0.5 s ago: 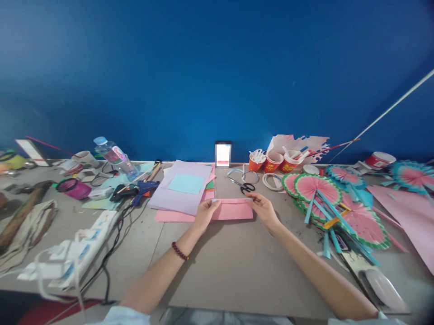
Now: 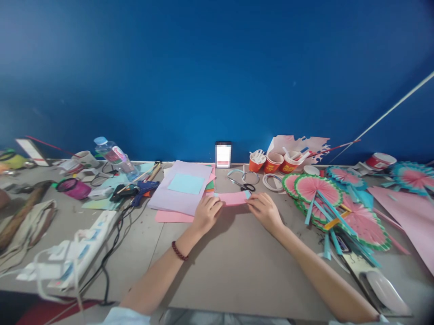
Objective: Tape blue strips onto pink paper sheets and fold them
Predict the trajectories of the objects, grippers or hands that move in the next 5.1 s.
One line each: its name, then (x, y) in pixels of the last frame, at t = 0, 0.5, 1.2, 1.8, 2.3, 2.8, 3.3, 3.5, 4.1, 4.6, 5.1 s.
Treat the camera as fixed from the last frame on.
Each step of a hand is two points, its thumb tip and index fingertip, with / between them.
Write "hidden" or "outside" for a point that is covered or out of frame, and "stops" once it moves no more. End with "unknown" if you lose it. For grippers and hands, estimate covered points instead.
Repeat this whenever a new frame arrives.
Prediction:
left hand: (221, 205)/(225, 205) (223, 209)/(226, 211) (226, 209)/(226, 207) (226, 208)/(226, 208) (225, 209)/(226, 210) (226, 208)/(226, 209) (225, 207)/(226, 209) (225, 207)/(225, 209) (222, 211)/(224, 213) (228, 224)/(228, 220) (228, 225)/(230, 214)
right hand: (250, 203)/(245, 203) (245, 208)/(241, 208) (245, 203)/(242, 206) (243, 206)/(240, 207) (244, 207)/(240, 209) (245, 207)/(241, 208) (245, 205)/(241, 206) (246, 205)/(241, 207) (246, 213)/(242, 208) (244, 217)/(239, 208) (245, 217)/(240, 208)

